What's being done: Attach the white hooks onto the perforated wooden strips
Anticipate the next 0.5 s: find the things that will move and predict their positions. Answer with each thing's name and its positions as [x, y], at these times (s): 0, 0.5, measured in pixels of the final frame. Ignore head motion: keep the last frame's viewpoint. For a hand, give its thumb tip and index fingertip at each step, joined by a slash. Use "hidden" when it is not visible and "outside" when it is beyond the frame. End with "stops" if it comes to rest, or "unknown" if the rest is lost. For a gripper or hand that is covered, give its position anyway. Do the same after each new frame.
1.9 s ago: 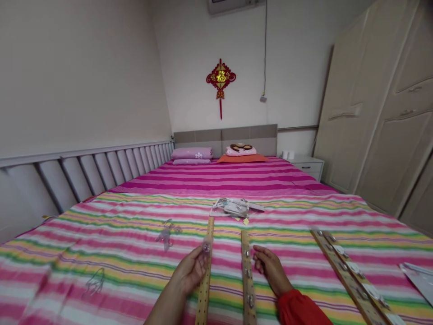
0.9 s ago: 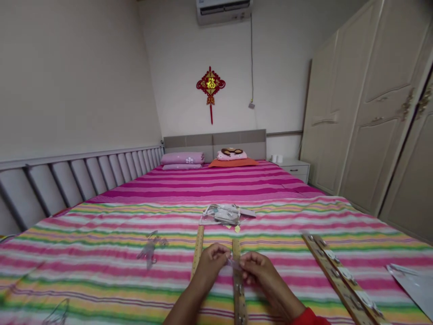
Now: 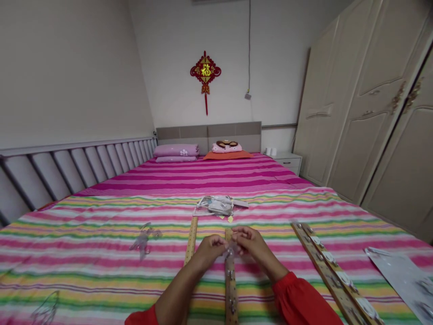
clear adhesive hook: [231, 248] [230, 229]
left hand: [230, 244]/[226, 247] [229, 226]/[227, 228]
right hand: [233, 235]/[233, 231] [232, 223]/[234, 227]

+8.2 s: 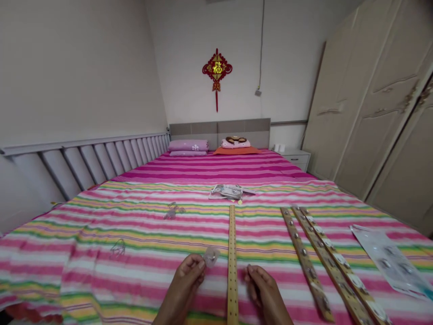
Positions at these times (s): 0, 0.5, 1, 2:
clear adhesive hook: [212, 257] [231, 286] [238, 307] [234, 318]
left hand: [204, 263]/[201, 266] [228, 295]/[226, 298] [233, 310]/[231, 317] [238, 315]/[236, 317]
right hand: [250, 266]/[248, 280] [249, 293]/[245, 308] [245, 301]/[246, 312] [238, 302]/[245, 316]

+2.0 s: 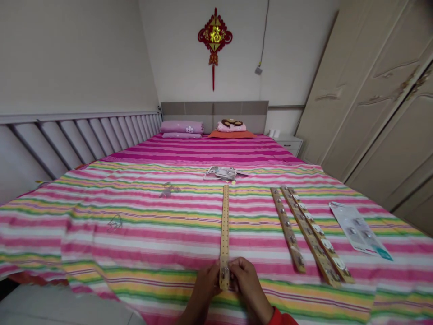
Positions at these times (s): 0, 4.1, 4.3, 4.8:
clear adhesive hook: hidden [195, 213] [201, 215] [208, 214]
clear adhesive hook: hidden [192, 218] [197, 220] [202, 221]
left hand: [228, 271]/[226, 273] [191, 215]/[192, 212] [197, 215]/[195, 215] [203, 216]/[199, 220]
right hand: [228, 261]/[234, 271] [232, 220]/[230, 224] [217, 217]/[218, 214] [215, 210]/[215, 213]

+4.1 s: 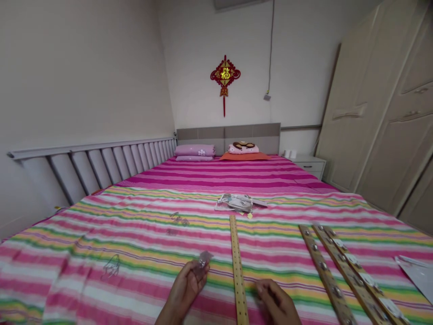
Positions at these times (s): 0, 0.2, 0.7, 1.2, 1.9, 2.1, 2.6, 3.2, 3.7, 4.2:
clear adhesive hook: [204, 261] [211, 266] [221, 266] [235, 255] [242, 303] [245, 316] [245, 320] outside outside outside
clear adhesive hook: [200, 268] [205, 273] [212, 277] [203, 262] [213, 280] stops
left hand: [199, 263]/[201, 258] [206, 265]/[204, 265] [214, 269]/[209, 274] [203, 260]/[202, 266] [230, 288]/[230, 299] [230, 294]/[227, 296] [242, 323]/[241, 313] outside outside outside
right hand: [254, 283]/[251, 286] [232, 276]/[233, 268] [229, 262]/[229, 266] [242, 255]/[244, 261] outside/[243, 314] outside/[247, 324] [256, 323]/[253, 322] outside outside outside

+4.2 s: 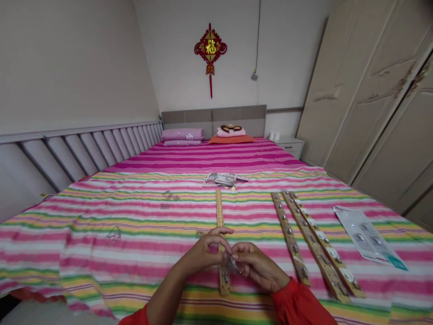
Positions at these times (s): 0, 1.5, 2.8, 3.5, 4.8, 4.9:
clear adhesive hook: [231, 260] [223, 249] stops
clear adhesive hook: [200, 233] [200, 233] [200, 233] [199, 233] [221, 235] [222, 237]
left hand: [229, 257]/[232, 254] [215, 247]/[221, 244] [220, 249]/[224, 243] [199, 232]/[200, 234] [219, 241]/[219, 236] [220, 243]/[219, 238]
right hand: [232, 255]/[234, 257] [226, 241]/[228, 245] [225, 247]/[218, 241] [229, 242]/[226, 240] [228, 231]/[228, 234] [229, 230]/[229, 233]

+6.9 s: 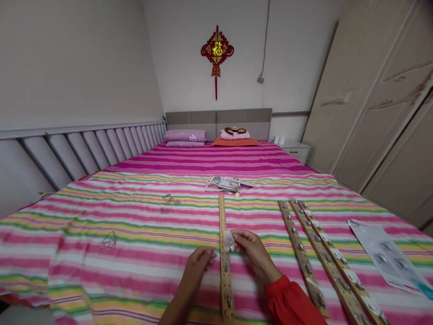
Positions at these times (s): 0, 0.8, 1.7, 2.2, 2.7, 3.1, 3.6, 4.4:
clear adhesive hook: [164, 210] [164, 210] [164, 210] [164, 210] [161, 212] [161, 211] [190, 212] [226, 233]
left hand: [214, 249]/[215, 252] [217, 246]/[223, 241] [222, 245]/[224, 234] [222, 248]/[225, 236] [165, 210]/[163, 210] [163, 210]/[162, 212] [190, 210]/[186, 210] [219, 232]/[225, 231]
right hand: [233, 235]/[232, 233] [226, 233]/[228, 233] [227, 239]/[226, 232] [227, 247]/[222, 235] [233, 240]/[230, 235] [233, 238]/[231, 236] [234, 235]/[232, 234] [229, 230]/[229, 235]

